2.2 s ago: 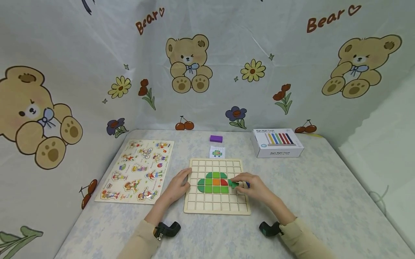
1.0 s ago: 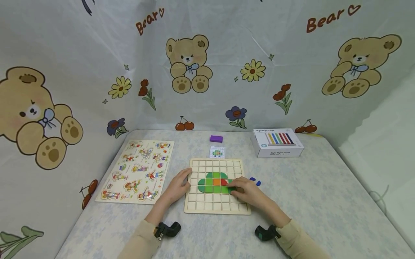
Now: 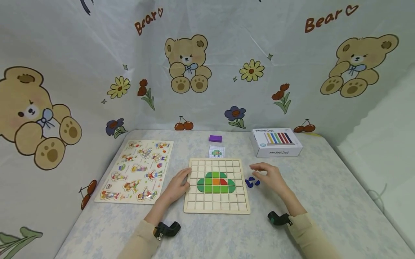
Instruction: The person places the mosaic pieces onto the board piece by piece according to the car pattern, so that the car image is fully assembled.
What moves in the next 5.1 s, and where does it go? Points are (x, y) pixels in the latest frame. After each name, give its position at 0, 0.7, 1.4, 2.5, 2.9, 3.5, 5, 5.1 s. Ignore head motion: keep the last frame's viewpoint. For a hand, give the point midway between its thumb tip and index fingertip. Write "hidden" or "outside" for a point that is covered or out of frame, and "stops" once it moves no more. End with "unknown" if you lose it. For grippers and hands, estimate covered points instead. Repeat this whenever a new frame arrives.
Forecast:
blue semicircle mosaic piece: (252, 178) (251, 178) (248, 171) (207, 192) stops
right hand: (254, 171) (254, 178) (251, 171) (208, 193) (208, 198) (208, 197) (262, 180) (262, 182)

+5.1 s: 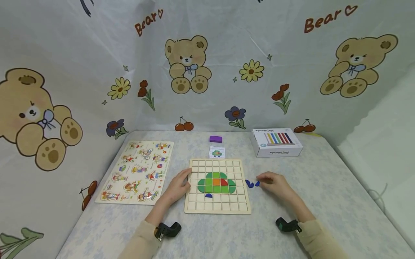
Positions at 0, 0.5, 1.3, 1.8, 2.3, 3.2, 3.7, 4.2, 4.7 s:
blue semicircle mosaic piece: (257, 184) (257, 184) (256, 183) (240, 175) (213, 186) (209, 199) stops
right hand: (262, 182) (260, 185) (259, 184) (242, 178) (216, 188) (210, 202) stops

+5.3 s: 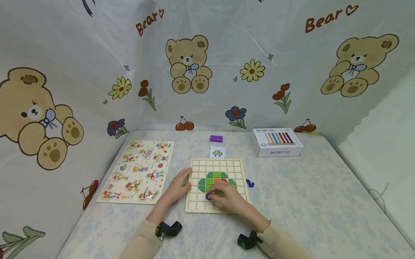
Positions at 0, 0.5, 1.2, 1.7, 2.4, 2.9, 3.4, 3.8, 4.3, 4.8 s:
blue semicircle mosaic piece: (252, 185) (252, 185) (252, 184) (252, 183) (253, 182) (247, 178) (230, 189) (228, 195) stops
right hand: (212, 195) (255, 175) (253, 183) (254, 183) (256, 183) (249, 179) (231, 190) (228, 197) stops

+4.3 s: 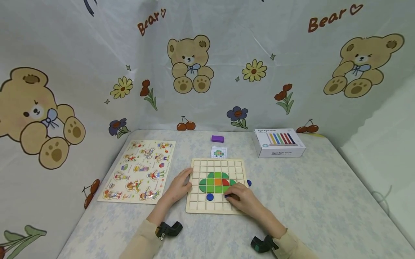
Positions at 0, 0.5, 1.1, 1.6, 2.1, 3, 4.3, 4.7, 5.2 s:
blue semicircle mosaic piece: (249, 183) (249, 183) (249, 183) (249, 183) (249, 182) (249, 182) (247, 178) (232, 192) (229, 199)
right hand: (228, 198) (228, 199) (227, 198) (253, 177) (253, 181) (251, 183) (249, 180) (235, 194) (230, 201)

